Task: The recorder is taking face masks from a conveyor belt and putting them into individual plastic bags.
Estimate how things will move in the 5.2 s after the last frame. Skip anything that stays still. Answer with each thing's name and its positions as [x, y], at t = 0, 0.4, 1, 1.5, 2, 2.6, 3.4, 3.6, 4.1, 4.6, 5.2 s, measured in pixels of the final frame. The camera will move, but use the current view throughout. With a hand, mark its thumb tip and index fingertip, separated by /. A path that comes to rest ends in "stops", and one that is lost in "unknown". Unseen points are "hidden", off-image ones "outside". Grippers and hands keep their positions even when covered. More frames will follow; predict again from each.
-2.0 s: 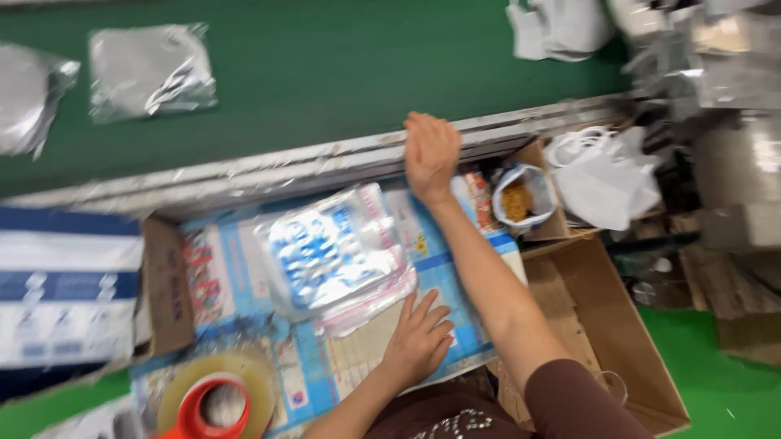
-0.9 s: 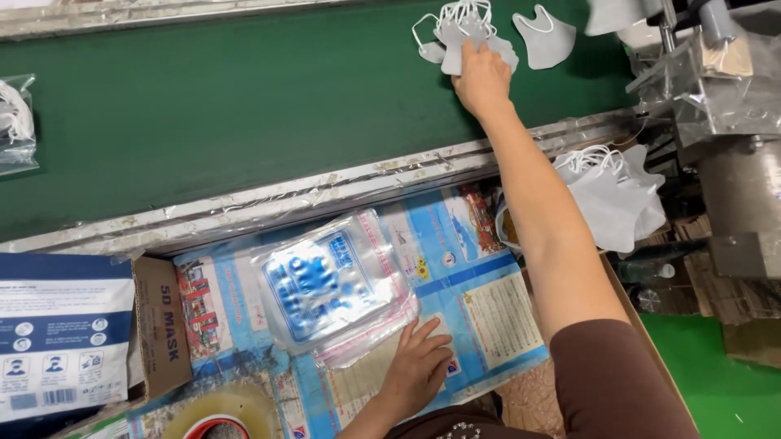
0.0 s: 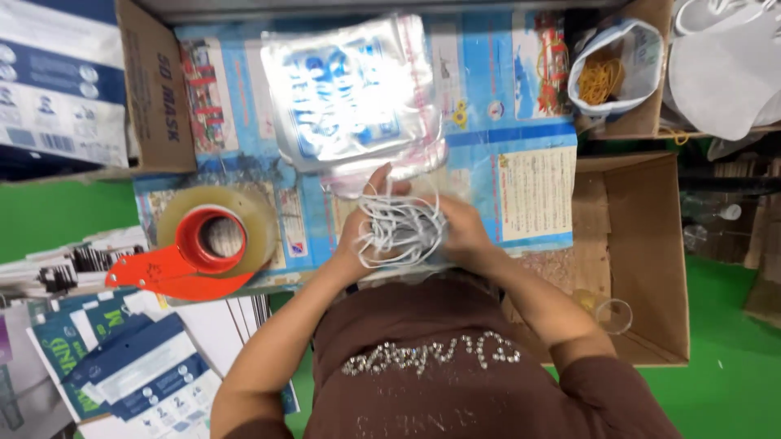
stack of grey face masks: [403, 230] [432, 206] [434, 251] [436, 266] [454, 74] [470, 141] [439, 240] [440, 258] [445, 241] [440, 268] [443, 246]
clear plastic bag: hidden hidden hidden hidden [344, 95] [422, 156] [436, 248] [441, 263] [446, 230] [440, 254] [439, 239]
thin adhesive backing strip: hidden hidden hidden hidden hidden hidden hidden hidden hidden [441, 172] [747, 276]
left hand: [406, 246]/[387, 172] [390, 239]/[419, 222] [422, 250]/[428, 221] [425, 257]/[445, 229] [398, 95]/[385, 77] [419, 195]/[419, 181] [447, 255]/[442, 204] [456, 258]/[455, 223] [441, 237]/[439, 214] [444, 242]/[439, 176] [425, 221]/[435, 190]
right hand: [425, 247]/[425, 200] [442, 245]/[451, 199] [434, 231]/[434, 189] [436, 238]/[433, 194] [438, 109]/[454, 80] [441, 179]/[444, 155] [465, 253]/[451, 226] [467, 249]/[456, 235] [481, 206]/[516, 149] [448, 193]/[449, 167] [748, 237]/[741, 249]

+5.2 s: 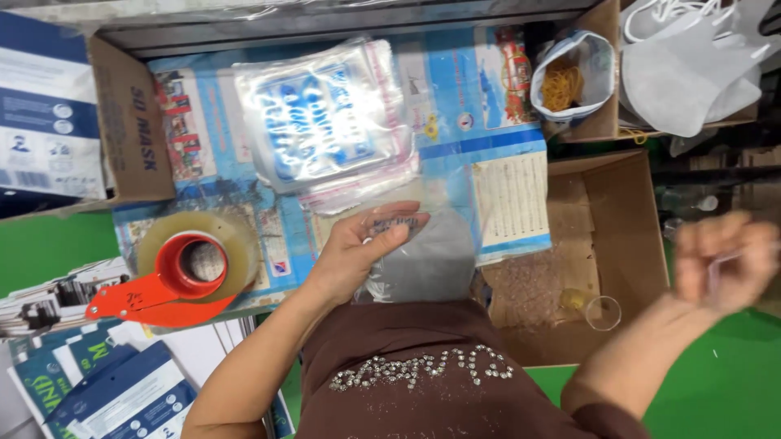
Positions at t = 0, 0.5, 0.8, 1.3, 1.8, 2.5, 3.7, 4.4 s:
stack of grey face masks: [423, 260] [511, 262] [469, 290] [458, 290] outside hidden hidden hidden
clear plastic bag: [421, 254] [484, 257] [465, 287] [454, 290] outside hidden hidden hidden
left hand: [407, 236]/[416, 206] [422, 234]/[441, 220] [395, 250]/[419, 231] [373, 274]/[383, 277] [241, 78]/[210, 71] [448, 236]/[453, 231] [447, 232]/[453, 228] [423, 231]/[410, 182]
right hand: [714, 233]/[709, 245] [526, 246]/[522, 226] [480, 251]/[474, 240] [484, 268]/[475, 257] [511, 135]/[516, 111] outside outside outside

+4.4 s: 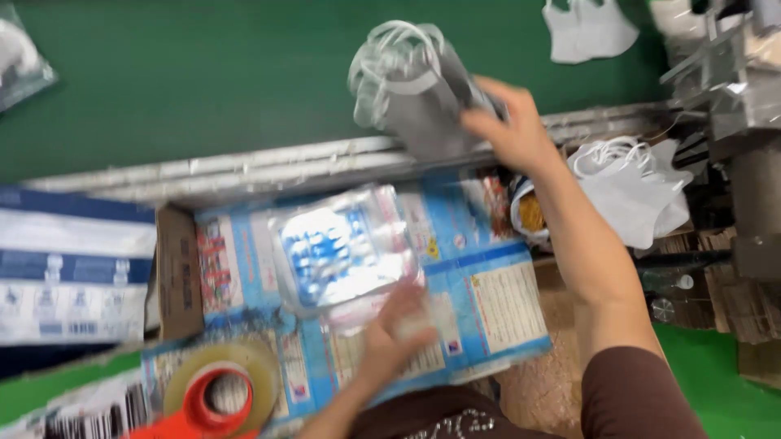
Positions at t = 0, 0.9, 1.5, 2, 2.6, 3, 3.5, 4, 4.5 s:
stack of grey face masks: [425, 98] [428, 348] [407, 375] [415, 397] [414, 227] [422, 271] [432, 366] [406, 354] [387, 358]
clear plastic bag: hidden hidden hidden hidden [322, 243] [382, 291] [432, 368] [409, 357] [385, 350]
left hand: [429, 335]/[412, 292] [358, 396]/[386, 344] [401, 374]/[400, 329] [400, 382]/[417, 351] [361, 235]/[357, 232] [382, 305]/[382, 291] [424, 374]/[420, 353] [414, 359]/[405, 332] [402, 345]/[396, 321]
right hand: [465, 120]/[458, 88] [440, 365]/[429, 331] [413, 367]/[401, 322] [416, 365]/[398, 322] [405, 249]/[411, 226] [412, 292]/[412, 270] [421, 357]/[405, 332] [425, 352]/[416, 343] [416, 324]/[413, 312]

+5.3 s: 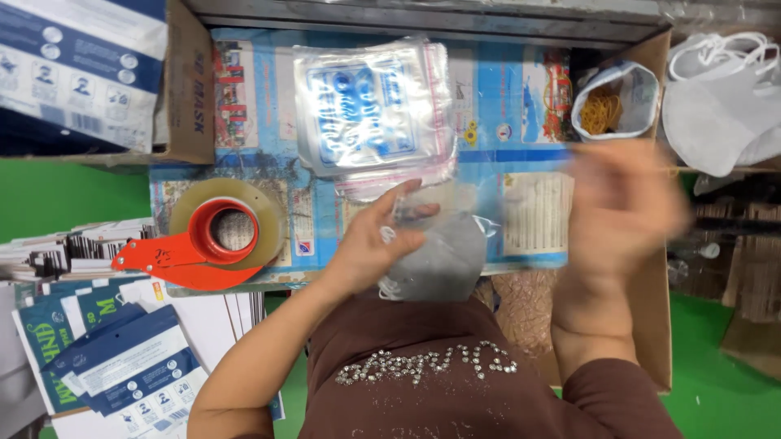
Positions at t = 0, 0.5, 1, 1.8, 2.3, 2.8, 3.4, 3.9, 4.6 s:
stack of grey face masks: [436, 259] [460, 288] [459, 298] [455, 289] outside outside outside hidden hidden
clear plastic bag: [436, 248] [482, 266] [483, 285] [482, 275] outside outside outside outside hidden
left hand: [424, 242]/[418, 185] [443, 231]/[462, 225] [434, 246]/[451, 231] [422, 265]/[425, 263] [255, 11]/outside [482, 231]/[488, 226] [483, 228]/[487, 223] [479, 228]/[484, 224] [476, 231]/[479, 227]
right hand: [578, 173]/[582, 172] [558, 306]/[567, 302] [510, 261]/[506, 251] [517, 257]/[524, 240] [495, 205]/[492, 192] [519, 7]/outside outside outside outside

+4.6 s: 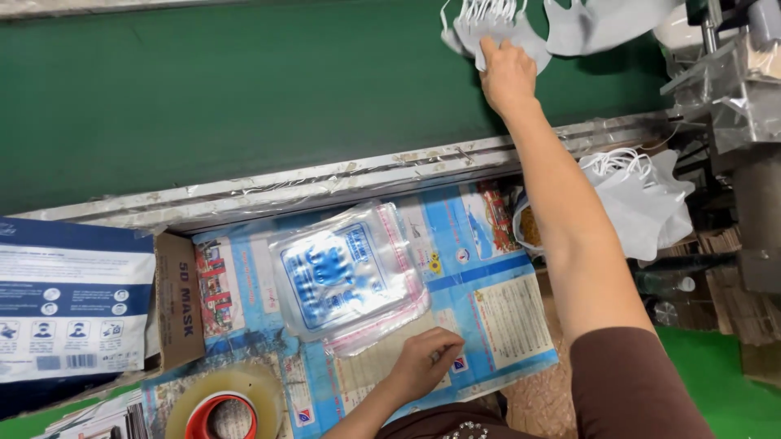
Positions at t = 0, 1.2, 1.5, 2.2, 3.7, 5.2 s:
stack of grey face masks: [494, 37] [411, 356] [409, 386] [422, 409] [434, 313] [414, 413]
clear plastic bag: hidden hidden hidden hidden [388, 336] [417, 389]
left hand: [458, 350]/[460, 345] [344, 396]/[392, 368] [413, 397]/[413, 365] [415, 396]/[415, 369] [396, 363]/[372, 330] [413, 374]/[394, 312]
right hand: [484, 69]/[487, 42] [436, 392]/[428, 352] [424, 380]/[415, 332] [422, 387]/[408, 349] [423, 337]/[423, 307] [408, 336]/[402, 317]

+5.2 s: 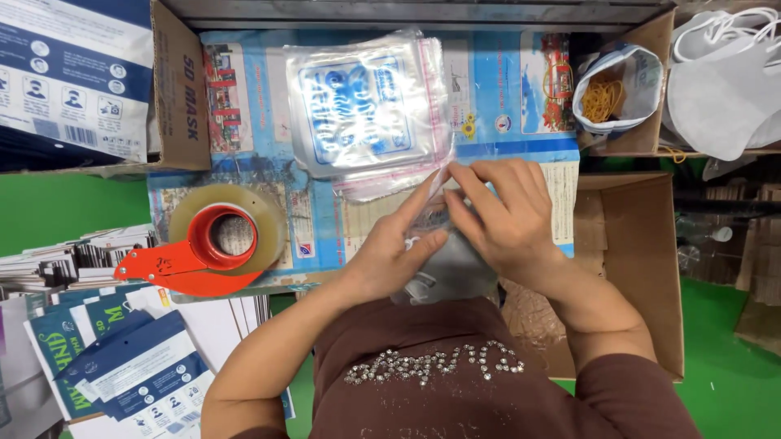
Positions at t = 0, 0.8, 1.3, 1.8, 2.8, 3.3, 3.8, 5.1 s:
stack of grey face masks: [449, 268] [466, 253] [470, 266] [478, 290] outside stops
clear plastic bag: [445, 254] [469, 241] [470, 255] [477, 287] outside stops
left hand: [446, 238]/[441, 169] [442, 217]/[463, 207] [444, 225]/[467, 212] [406, 254]/[419, 264] [432, 146]/[439, 132] [492, 244]/[497, 239] [489, 239]/[493, 237] [486, 240]/[490, 231]
right hand: [453, 195]/[455, 170] [644, 268]/[646, 264] [524, 239]/[518, 212] [531, 249]/[529, 256] [518, 112]/[521, 95] outside outside outside

